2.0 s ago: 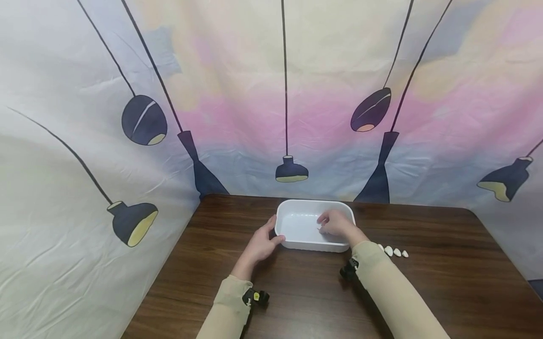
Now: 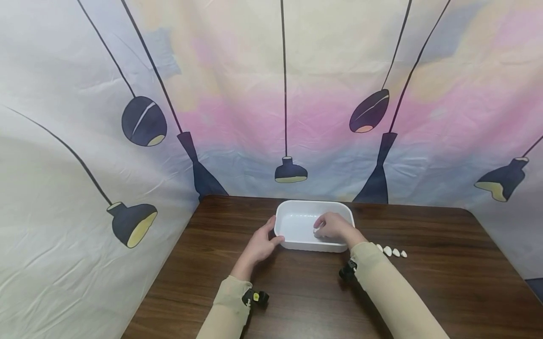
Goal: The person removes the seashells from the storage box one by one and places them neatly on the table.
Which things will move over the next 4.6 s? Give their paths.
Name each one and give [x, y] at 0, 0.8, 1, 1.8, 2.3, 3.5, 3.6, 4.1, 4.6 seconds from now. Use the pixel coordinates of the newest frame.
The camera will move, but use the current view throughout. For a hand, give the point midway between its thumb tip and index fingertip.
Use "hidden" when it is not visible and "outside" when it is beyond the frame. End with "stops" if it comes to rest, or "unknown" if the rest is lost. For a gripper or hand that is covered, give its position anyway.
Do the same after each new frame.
small white seashell: [316, 231] [314, 232] [314, 231] [337, 222] [371, 237] [416, 253] stops
right hand: [309, 234] [308, 235] [308, 233] [329, 224] [364, 237] [408, 254] stops

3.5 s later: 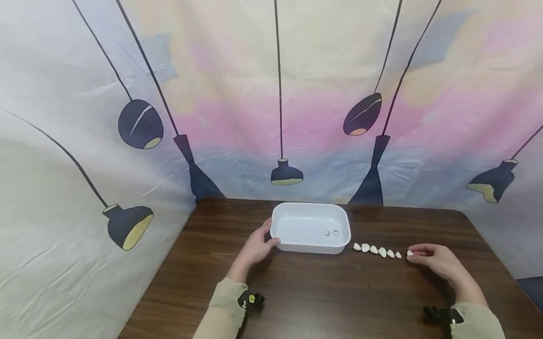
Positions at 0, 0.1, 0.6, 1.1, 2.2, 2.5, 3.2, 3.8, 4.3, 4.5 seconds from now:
right hand: [402, 255] [403, 255] [404, 255] [403, 253] [399, 256] [400, 257] [389, 245] [320, 224] [318, 227] [316, 228]

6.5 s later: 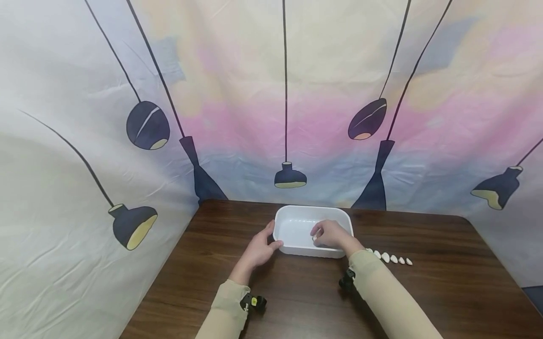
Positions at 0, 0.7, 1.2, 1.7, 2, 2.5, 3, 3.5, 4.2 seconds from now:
small white seashell: [315, 238] [316, 238] [316, 237] [314, 237] [314, 237] [321, 225] [349, 229] [390, 241] [421, 258]
right hand: [307, 242] [309, 241] [309, 240] [307, 242] [306, 242] [310, 233] [342, 227] [383, 239] [414, 256]

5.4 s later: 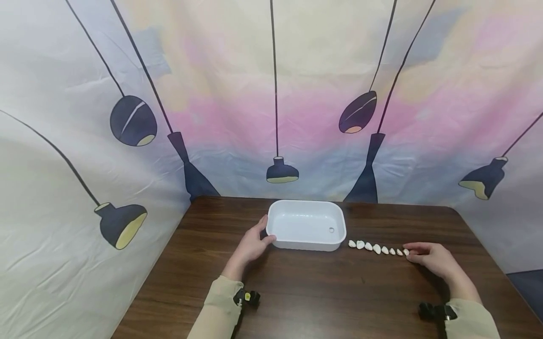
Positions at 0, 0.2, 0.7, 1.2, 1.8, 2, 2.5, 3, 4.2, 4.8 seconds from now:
small white seashell: [331, 230] [331, 230] [331, 230] [331, 230] hidden hidden hidden hidden [311, 235] [311, 234]
right hand: [401, 253] [400, 253] [402, 252] [351, 224] [311, 221] [310, 219] [305, 221] [305, 227] [306, 239] [305, 238]

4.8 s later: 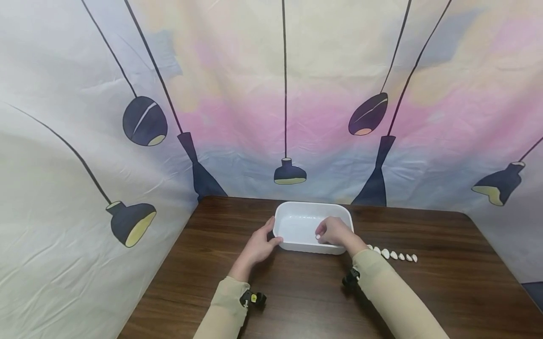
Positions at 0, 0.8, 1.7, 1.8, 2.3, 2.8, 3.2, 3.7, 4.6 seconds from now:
small white seashell: [318, 236] [317, 233] [347, 223] [351, 225] [387, 235] [418, 250] [425, 255] stops
right hand: [312, 240] [311, 237] [341, 225] [345, 225] [381, 236] [412, 251] [419, 255] stops

